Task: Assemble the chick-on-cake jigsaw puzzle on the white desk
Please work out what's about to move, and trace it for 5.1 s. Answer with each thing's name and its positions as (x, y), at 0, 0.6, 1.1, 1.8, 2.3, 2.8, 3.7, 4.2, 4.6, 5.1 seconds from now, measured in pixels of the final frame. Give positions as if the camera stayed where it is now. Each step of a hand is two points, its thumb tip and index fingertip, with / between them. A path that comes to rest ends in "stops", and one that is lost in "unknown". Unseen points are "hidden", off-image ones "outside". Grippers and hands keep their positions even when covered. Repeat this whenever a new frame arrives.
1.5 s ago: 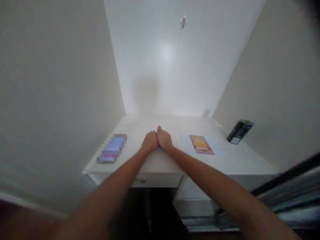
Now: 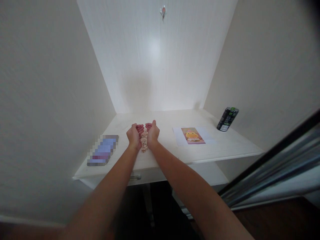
pile of small jigsaw pieces: (144, 140) (144, 146) (140, 141) (145, 140) (144, 141) (144, 137) (151, 141) (152, 142) (156, 141) (155, 142)
left hand: (136, 124)/(141, 126) (146, 127)/(145, 130) (136, 123)/(139, 123) (128, 122)/(136, 127) (129, 121)/(138, 126) (139, 121)/(144, 127) (141, 131)/(140, 124) (143, 138)/(143, 133) (151, 138)/(152, 134) (156, 135)/(156, 134)
right hand: (155, 121)/(146, 125) (137, 134)/(140, 130) (134, 146)/(135, 137) (141, 134)/(141, 136) (141, 139)/(142, 138) (142, 138)/(145, 134) (153, 134)/(151, 133) (159, 140)/(156, 138) (159, 134)/(156, 134) (161, 130)/(159, 130)

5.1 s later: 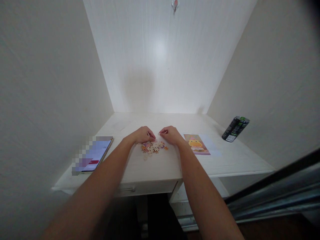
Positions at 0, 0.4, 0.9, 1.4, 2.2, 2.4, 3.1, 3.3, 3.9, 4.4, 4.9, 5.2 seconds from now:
left hand: (156, 140)/(155, 139) (149, 141)/(151, 141) (146, 138)/(148, 138) (152, 132)/(153, 131) (140, 139)/(142, 137) (140, 139)/(144, 137) (147, 139)/(148, 138) (149, 147)/(150, 145) (149, 144)/(150, 143) (148, 139)/(148, 138) (139, 134)/(139, 132) (138, 136)/(139, 135)
right hand: (162, 134)/(159, 134) (162, 146)/(160, 142) (161, 140)/(161, 139) (158, 128)/(156, 127) (155, 150)/(152, 147) (155, 146)/(153, 146) (157, 145)/(155, 144) (162, 149)/(160, 147) (161, 138)/(159, 138) (164, 132)/(163, 133) (158, 136)/(156, 136) (152, 147)/(149, 147)

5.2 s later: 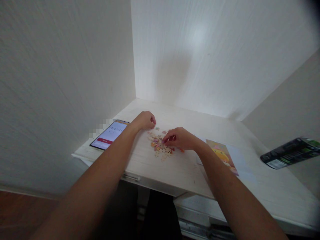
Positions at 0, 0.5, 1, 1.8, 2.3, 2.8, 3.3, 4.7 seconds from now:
left hand: (154, 127)/(155, 126) (163, 139)/(164, 138) (159, 134)/(160, 133) (148, 132)/(152, 130) (151, 135)/(153, 134) (153, 138)/(156, 137) (158, 134)/(158, 132) (150, 139)/(150, 138)
right hand: (167, 144)/(163, 143) (170, 139)/(168, 140) (163, 140)/(161, 140) (167, 138)/(163, 139) (159, 139)/(152, 139) (159, 134)/(154, 134) (160, 131)/(159, 128) (159, 142)/(155, 138)

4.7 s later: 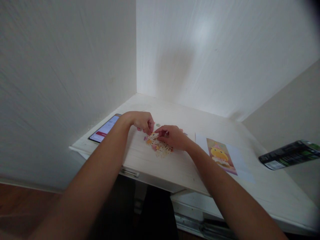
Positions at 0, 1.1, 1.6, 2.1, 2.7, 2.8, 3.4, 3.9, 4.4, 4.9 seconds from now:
left hand: (150, 135)/(150, 134) (146, 129)/(149, 128) (145, 133)/(148, 130) (146, 131)/(147, 129) (153, 129)/(153, 130) (153, 130)/(153, 130) (162, 135)/(164, 133) (158, 134)/(160, 133) (158, 130)/(159, 129) (152, 130)/(159, 129)
right hand: (159, 139)/(155, 134) (159, 137)/(157, 138) (161, 132)/(159, 134) (161, 130)/(158, 130) (164, 140)/(163, 139) (163, 144)/(162, 144) (174, 131)/(175, 132) (173, 137)/(169, 135) (171, 136)/(168, 135) (171, 132)/(166, 133)

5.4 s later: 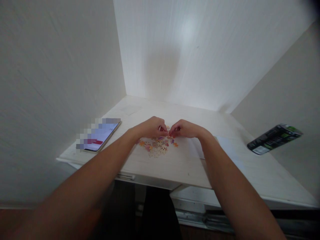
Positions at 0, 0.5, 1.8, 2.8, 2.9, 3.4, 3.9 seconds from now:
left hand: (167, 135)/(167, 136) (169, 141)/(170, 140) (166, 138)/(166, 138) (161, 140)/(167, 137) (160, 139)/(166, 136) (157, 138)/(159, 137) (156, 133)/(158, 134)
right hand: (174, 136)/(170, 138) (173, 137)/(170, 136) (169, 142)/(171, 142) (181, 145)/(173, 147) (179, 146)/(174, 147) (164, 136)/(161, 138) (163, 151)/(159, 145)

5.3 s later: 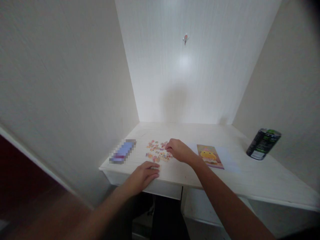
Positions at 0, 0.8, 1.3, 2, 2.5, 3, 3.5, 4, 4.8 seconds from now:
left hand: (157, 176)/(161, 175) (157, 165)/(160, 164) (143, 163)/(145, 166) (156, 173)/(156, 170) (151, 164)/(153, 168) (147, 155)/(150, 154) (143, 154)/(145, 155) (148, 152)/(151, 154) (147, 153)/(147, 153)
right hand: (168, 150)/(166, 153) (164, 167)/(161, 165) (163, 164)/(162, 168) (163, 161)/(160, 160) (163, 163)/(161, 163) (160, 158)/(157, 160) (164, 171)/(164, 174) (158, 155)/(153, 158) (158, 156)/(158, 156)

